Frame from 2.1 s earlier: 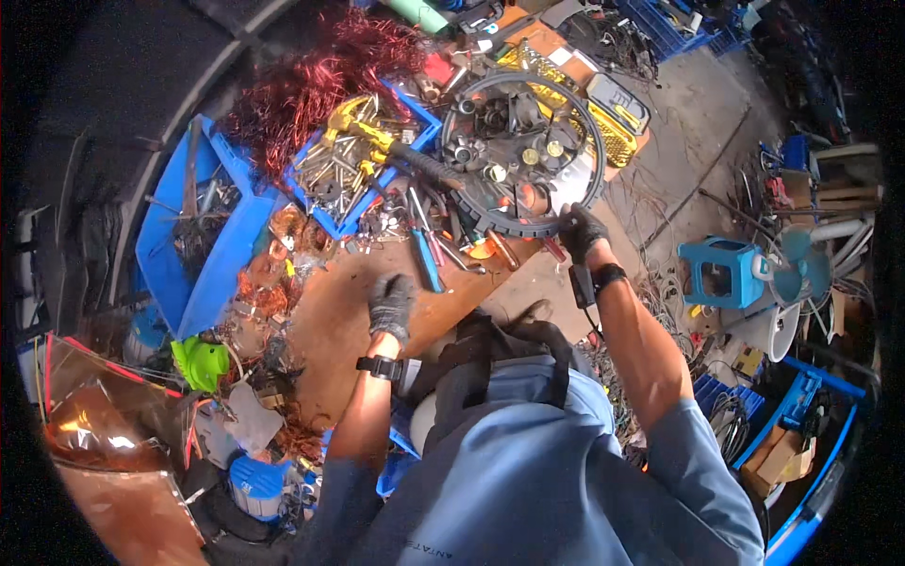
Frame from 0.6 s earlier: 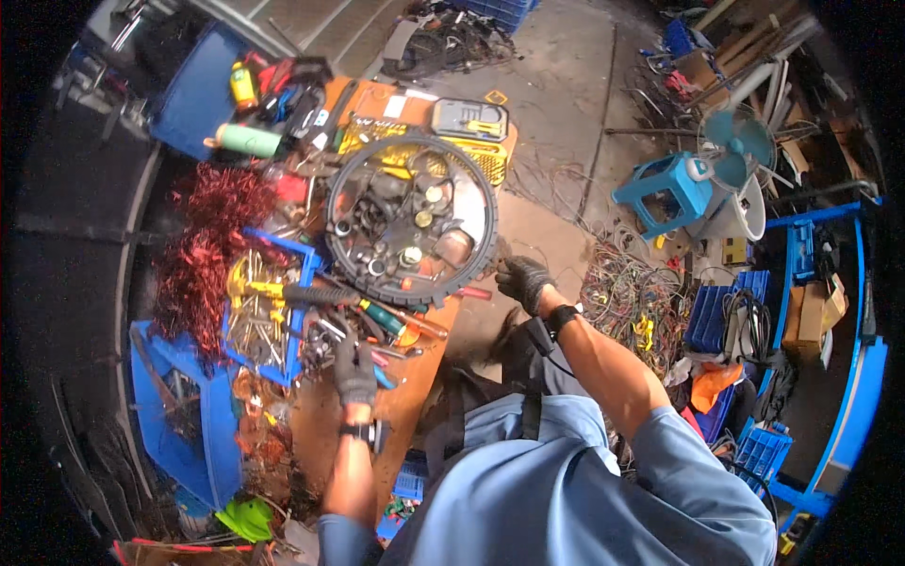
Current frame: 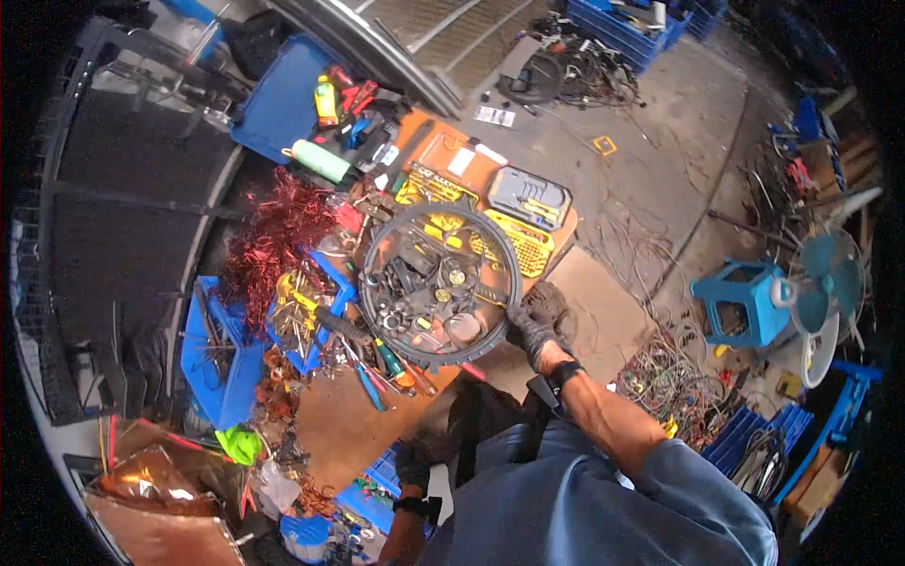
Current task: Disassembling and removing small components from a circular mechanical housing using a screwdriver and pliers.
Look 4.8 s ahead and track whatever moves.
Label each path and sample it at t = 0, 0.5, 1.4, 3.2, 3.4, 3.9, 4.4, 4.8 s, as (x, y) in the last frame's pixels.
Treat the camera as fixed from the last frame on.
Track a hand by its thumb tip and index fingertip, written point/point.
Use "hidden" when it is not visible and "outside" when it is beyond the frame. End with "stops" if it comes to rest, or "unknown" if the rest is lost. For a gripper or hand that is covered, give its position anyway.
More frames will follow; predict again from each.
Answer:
round clear cover with black rim, holding parts: (440, 283) (443, 283) (559, 274) (633, 351) (632, 348) (625, 345) (619, 333) (550, 297)
small black plastic parts: hidden hidden hidden hidden hidden (413, 275) (405, 281) (405, 323)
left hand: (427, 448)/(424, 448) (460, 465)/(460, 465) (400, 382)/(394, 377) (414, 291)/(395, 282) (420, 289)/(394, 278) (422, 289)/(387, 265) (414, 284)/(397, 271) (421, 329)/(404, 317)
right hand: (512, 309)/(509, 312) (493, 314)/(486, 318) (633, 327)/(627, 324) (655, 418)/(654, 412) (655, 419)/(654, 408) (665, 412)/(660, 410) (643, 402)/(648, 396) (601, 353)/(592, 348)

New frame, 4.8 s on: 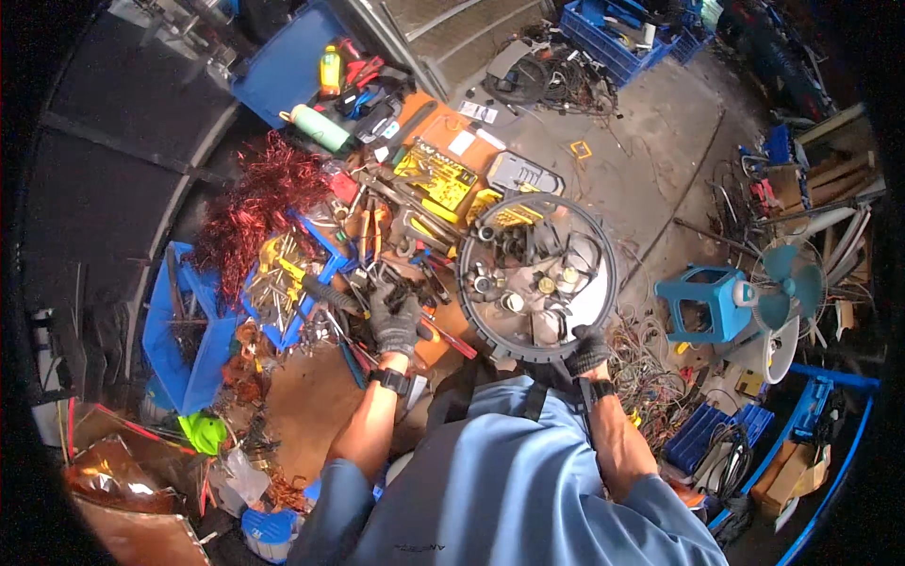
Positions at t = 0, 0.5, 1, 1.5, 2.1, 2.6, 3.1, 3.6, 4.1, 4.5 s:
round clear cover with black rim, holding parts: (539, 277) (509, 244) (524, 214) (511, 208) stops
small black plastic parts: (396, 296) (389, 362) (380, 375) (406, 325) (479, 237) hidden hidden hidden hidden hidden
left hand: (413, 302)/(396, 289) (393, 363)/(386, 361) (381, 372)/(383, 374) (413, 323)/(402, 318) (486, 232)/(474, 227) (452, 337)/(446, 334) (417, 362)/(410, 356) (400, 365)/(395, 363) (399, 372)/(394, 369) (412, 439)/(402, 434)
right hand: (581, 335)/(572, 330) (557, 292)/(555, 291) (568, 257)/(567, 254) (551, 253)/(550, 256) (581, 278)/(575, 281) (632, 376)/(634, 373) (609, 358)/(611, 355) (607, 416)/(609, 415) (593, 439)/(595, 436) (594, 427)/(596, 421)

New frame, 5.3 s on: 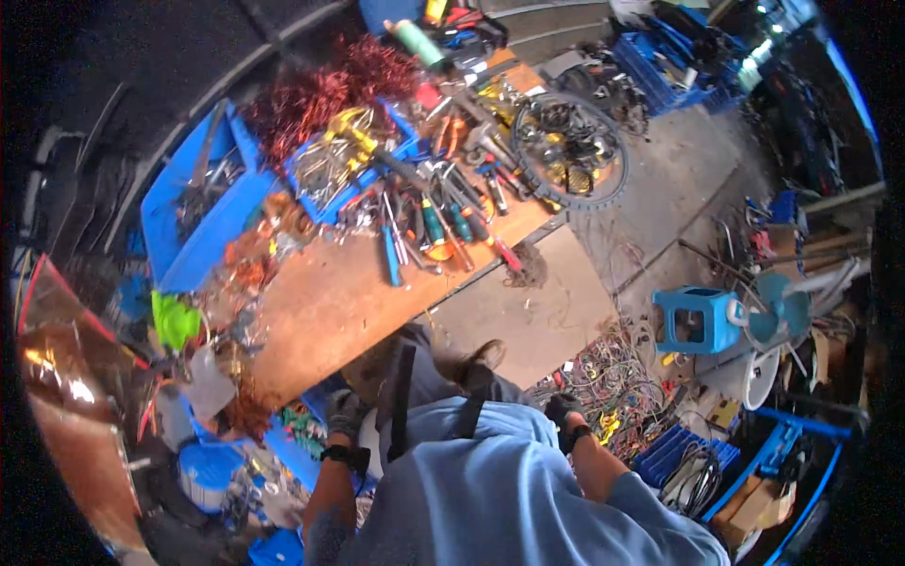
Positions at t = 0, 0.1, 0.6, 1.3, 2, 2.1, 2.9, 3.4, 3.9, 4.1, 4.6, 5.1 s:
small metal screwdriver bit: hidden hidden hidden hidden hidden hidden (371, 277) (361, 279) (364, 286) (366, 306) (350, 326) (360, 322)
left hand: (353, 395)/(353, 397) (352, 382)/(350, 384) (323, 411)/(321, 413) (341, 412)/(340, 406) (311, 415)/(310, 414) (306, 412)/(304, 410) (359, 293)/(353, 276) (346, 288)/(344, 278) (353, 294)/(348, 287) (365, 318)/(365, 312) (349, 331)/(351, 330) (356, 327)/(357, 331)
right hand: (548, 400)/(546, 402) (551, 376)/(548, 381) (488, 194)/(491, 188) (453, 158)/(460, 156) (460, 158)/(467, 159) (464, 166)/(473, 168) (387, 285)/(383, 284) (377, 295)/(372, 277) (373, 288)/(370, 289) (373, 309)/(372, 307) (410, 319)/(411, 318) (465, 222)/(479, 225)

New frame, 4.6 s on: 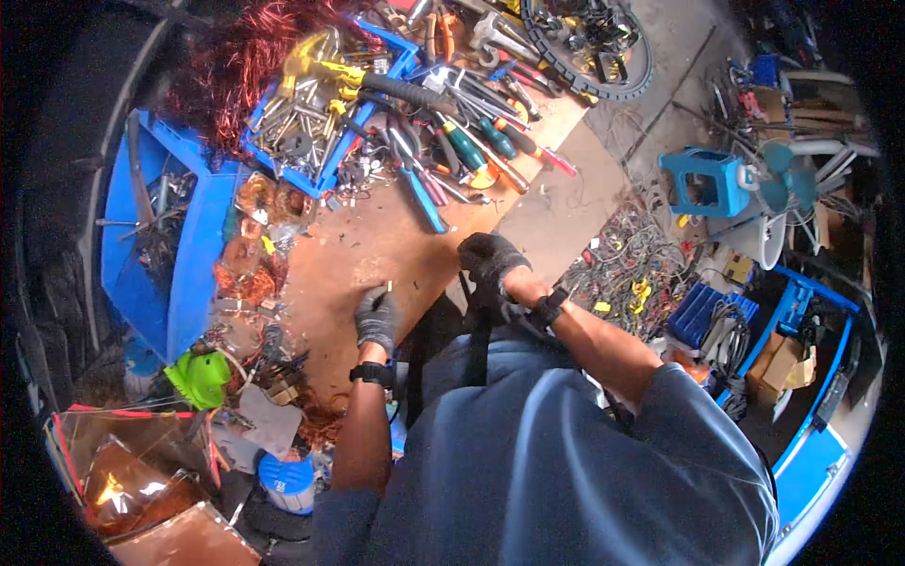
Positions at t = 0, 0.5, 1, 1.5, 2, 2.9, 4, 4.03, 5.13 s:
green-handled screwdriver: (492, 134) (492, 134) (486, 135) (515, 153) (520, 142) (507, 207) (609, 206) (610, 206) (649, 109)
small metal screwdriver bit: (387, 287) (396, 277) (392, 279) (385, 282) (381, 284) (388, 229) hidden hidden hidden
left hand: (389, 294)/(390, 291) (393, 284)/(395, 288) (392, 285)/(394, 291) (383, 291)/(386, 292) (384, 291)/(386, 294) (380, 233)/(378, 236) (483, 1)/outside (483, 2)/outside (534, 59)/(523, 60)
right hand: (463, 263)/(462, 260) (496, 135)/(511, 134) (492, 132)/(505, 132) (508, 161)/(513, 154) (509, 156)/(512, 150) (504, 222)/(500, 215) (621, 227)/(606, 222) (621, 225)/(606, 221) (632, 104)/(628, 107)

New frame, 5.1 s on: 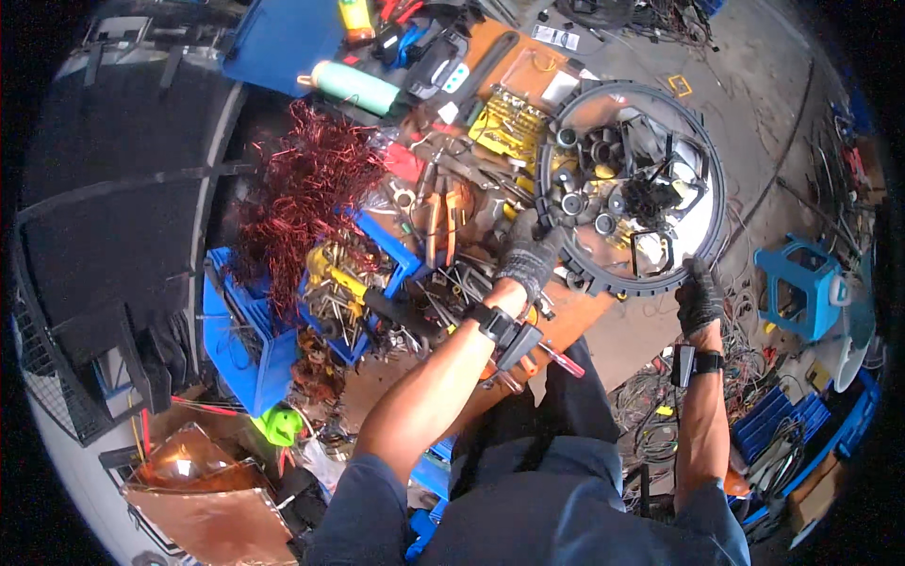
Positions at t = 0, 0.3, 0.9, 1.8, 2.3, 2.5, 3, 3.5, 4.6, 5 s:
round clear cover with black rim, holding parts: (631, 188) (632, 189) (632, 189) (632, 189) (632, 189) (632, 189) (632, 189) (632, 189) (537, 319) (527, 317)
green-handled screwdriver: (706, 283) (726, 276) (581, 327) (567, 319) (571, 336) (569, 331) (631, 325) (727, 268) hidden hidden
left hand: (561, 234)/(553, 228) (555, 229)/(548, 220) (557, 279)/(560, 274) (548, 292)/(550, 289) (486, 257)/(492, 258) (495, 264)/(502, 256) (501, 273)/(506, 262) (530, 223)/(529, 218) (435, 347)/(437, 349) (435, 351)/(436, 353)
right hand: (693, 265)/(689, 266) (714, 267)/(706, 272) (581, 343)/(576, 335) (565, 330)/(561, 316) (577, 339)/(573, 335) (575, 338)/(572, 335) (620, 318)/(615, 323) (717, 241)/(709, 249) (618, 336)/(622, 337) (607, 336)/(611, 338)

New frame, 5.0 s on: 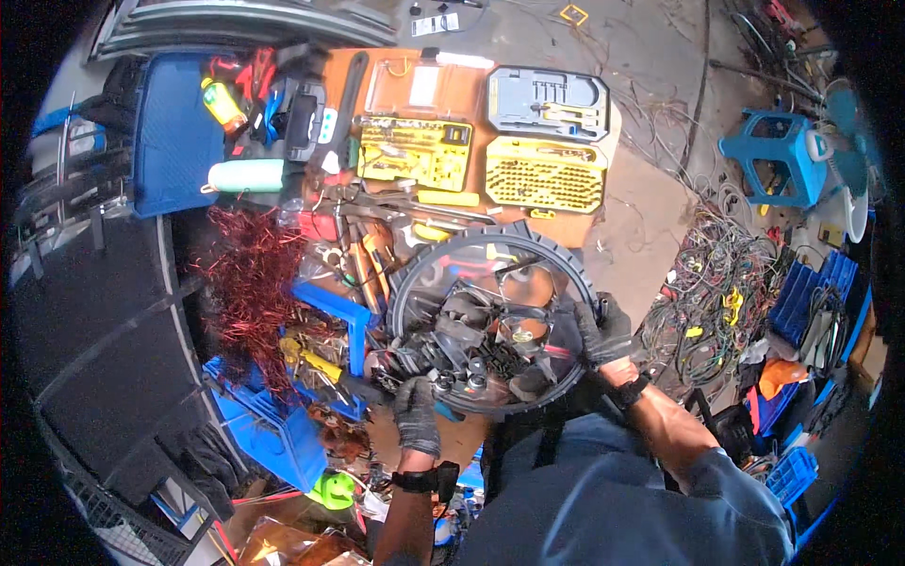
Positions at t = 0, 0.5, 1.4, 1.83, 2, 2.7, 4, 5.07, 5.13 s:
round clear cover with black rim, holding parts: (491, 321) (494, 319) (495, 315) (496, 317) (496, 318) (496, 316) (494, 320) (534, 152) (533, 149)
left hand: (423, 383)/(425, 384) (390, 281)/(387, 274) (409, 139)/(406, 138) (413, 142)/(405, 139) (412, 144)/(408, 141) (403, 143)/(407, 136) (404, 376)/(387, 360) (414, 183)/(425, 185) (415, 184)/(425, 184)
right hand: (579, 308)/(586, 307) (578, 309)/(585, 309) (577, 310)/(584, 309) (577, 312)/(583, 301) (578, 313)/(583, 298) (577, 311)/(585, 308) (572, 316)/(569, 308) (627, 145)/(618, 145) (628, 143)/(618, 143)

